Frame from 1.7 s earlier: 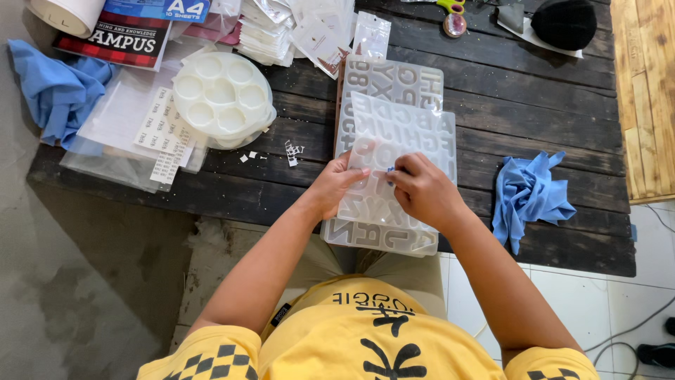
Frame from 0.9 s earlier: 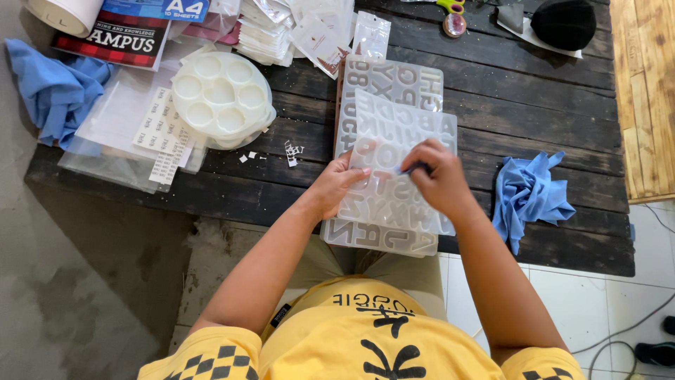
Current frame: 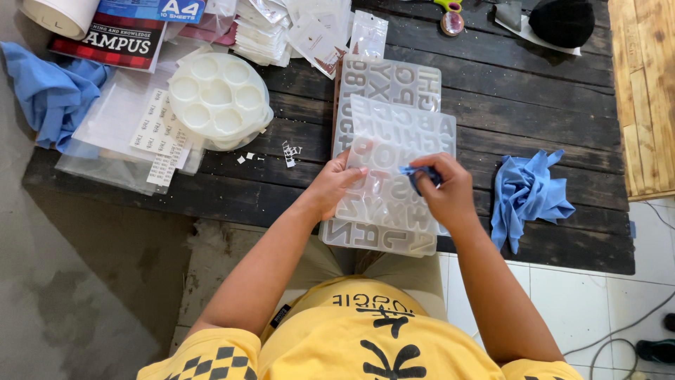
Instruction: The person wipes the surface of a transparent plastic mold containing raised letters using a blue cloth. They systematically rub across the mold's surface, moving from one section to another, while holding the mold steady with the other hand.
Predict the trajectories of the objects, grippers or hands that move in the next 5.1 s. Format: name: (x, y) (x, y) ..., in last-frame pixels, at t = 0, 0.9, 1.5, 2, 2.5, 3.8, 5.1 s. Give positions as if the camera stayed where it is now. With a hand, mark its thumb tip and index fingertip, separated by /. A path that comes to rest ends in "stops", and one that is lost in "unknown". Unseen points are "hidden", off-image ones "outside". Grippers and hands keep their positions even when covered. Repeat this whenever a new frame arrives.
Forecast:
small blue wiping cloth: (421, 175) (402, 183) (402, 188) (401, 196) (394, 191) (407, 193) (396, 189)
right hand: (422, 175)/(412, 164) (413, 188)/(405, 182) (406, 190)/(402, 182) (394, 195)/(391, 188) (405, 204)/(394, 200) (414, 193)/(403, 184) (407, 193)/(396, 188)

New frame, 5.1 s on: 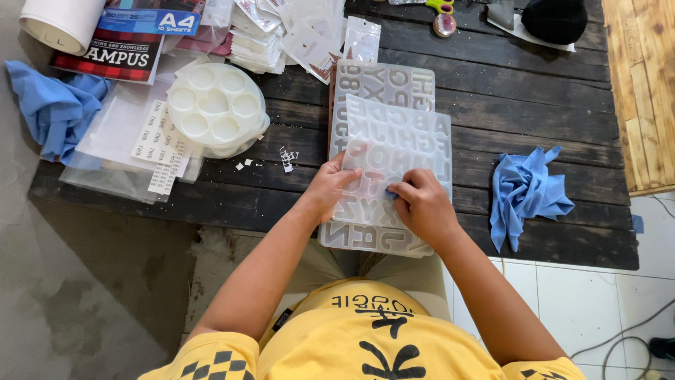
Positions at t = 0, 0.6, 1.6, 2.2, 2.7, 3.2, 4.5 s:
small blue wiping cloth: (392, 191) (390, 187) (389, 197) (397, 196) (394, 186) (391, 197) (417, 188)
right hand: (404, 195)/(393, 191) (405, 185)/(391, 179) (397, 202)/(390, 198) (407, 200)/(406, 199) (407, 189)/(395, 184) (397, 202)/(391, 196) (431, 185)/(418, 176)

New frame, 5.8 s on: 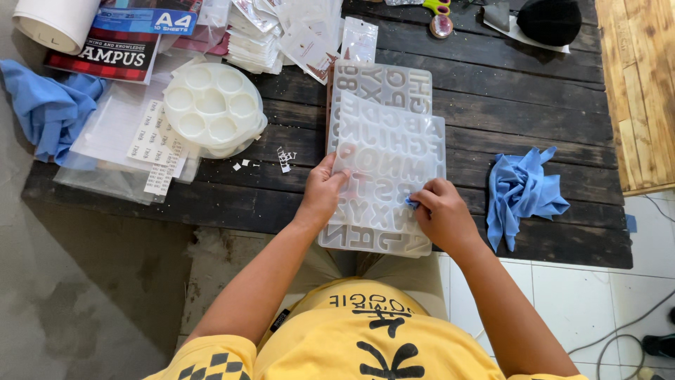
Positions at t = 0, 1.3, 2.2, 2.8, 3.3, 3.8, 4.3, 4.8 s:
small blue wiping cloth: (411, 202) (402, 200) (399, 198) (413, 192) (405, 195) (411, 200) (426, 195) (406, 193)
right hand: (424, 205)/(416, 199) (414, 204)/(405, 200) (410, 206)/(403, 199) (424, 194)/(413, 188) (418, 199)/(408, 193) (421, 205)/(414, 200) (429, 194)/(422, 194) (419, 198)/(411, 191)

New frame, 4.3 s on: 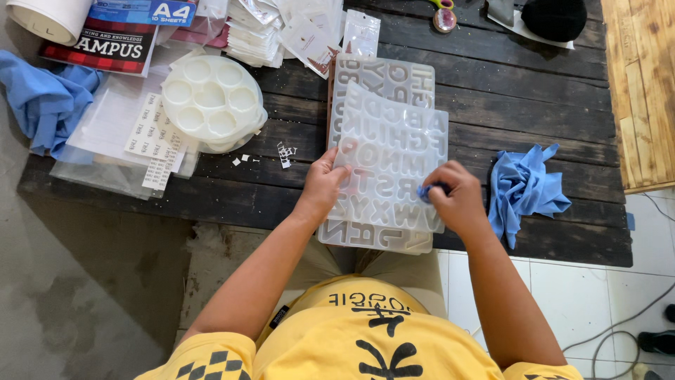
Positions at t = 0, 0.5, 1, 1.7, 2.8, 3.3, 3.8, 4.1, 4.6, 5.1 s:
translucent alphabet mold with smaller letters: (390, 159) (388, 160) (387, 159) (386, 161) (385, 163) (380, 165) (368, 163) stops
small blue wiping cloth: (427, 192) (407, 190) (410, 197) (415, 189) (410, 195) (389, 199) (439, 185) (419, 184) (419, 177) (408, 180)
left hand: (352, 167)/(356, 145) (351, 167)/(354, 145) (350, 166)/(352, 144) (350, 172)/(352, 149) (342, 176)/(332, 132) (386, 176)/(395, 158) (372, 172)/(376, 152) (384, 181)/(393, 164) (389, 188)/(394, 165) (389, 188)/(394, 166)
right hand: (431, 191)/(423, 191) (420, 195)/(413, 188) (422, 202)/(415, 196) (425, 190)/(414, 181) (419, 197)/(412, 191) (402, 202)/(397, 198) (446, 180)/(440, 166) (417, 194)/(420, 169) (417, 181)/(420, 170) (412, 183)/(412, 177)

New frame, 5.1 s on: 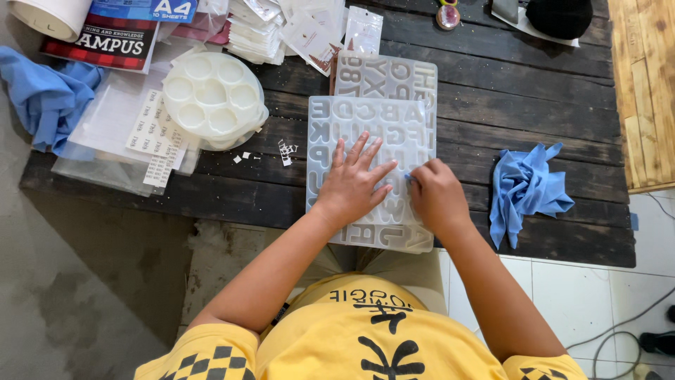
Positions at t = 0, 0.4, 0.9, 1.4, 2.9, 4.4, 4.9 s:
small blue wiping cloth: (409, 178) (412, 182) (410, 191) (411, 179) (410, 185) (411, 196) (406, 179)
right hand: (414, 181)/(414, 175) (417, 189)/(413, 192) (418, 198)/(414, 197) (419, 182)/(412, 182) (415, 195)/(411, 189) (418, 199)/(416, 194) (408, 193)/(409, 178)

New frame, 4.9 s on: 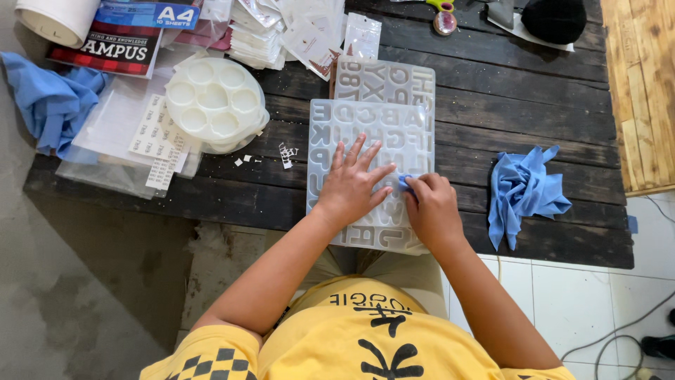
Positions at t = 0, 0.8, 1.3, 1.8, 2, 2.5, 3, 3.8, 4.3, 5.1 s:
translucent alphabet mold with smaller letters: (368, 164) (367, 163) (365, 164) (369, 157) (369, 139) (360, 127) (359, 126) (359, 127) (363, 126) (365, 124)
small blue wiping cloth: (405, 182) (406, 181) (440, 192) (428, 189) (430, 169) (426, 157) (428, 162) (415, 175) (426, 165) (421, 177)
left hand: (391, 189)/(393, 167) (391, 189)/(393, 168) (377, 178)/(379, 152) (329, 147)/(315, 107) (327, 129)/(313, 96) (327, 136)/(306, 105) (391, 207)/(392, 186) (389, 207)/(393, 183) (389, 208)/(393, 183) (393, 188)/(394, 167)
right hand: (407, 195)/(408, 180) (416, 189)/(412, 179) (450, 190)/(442, 183) (430, 192)/(428, 184) (434, 170)/(429, 161) (419, 167)/(424, 147) (424, 165)/(425, 163) (419, 179)/(416, 169) (427, 169)/(424, 158) (422, 177)/(416, 174)

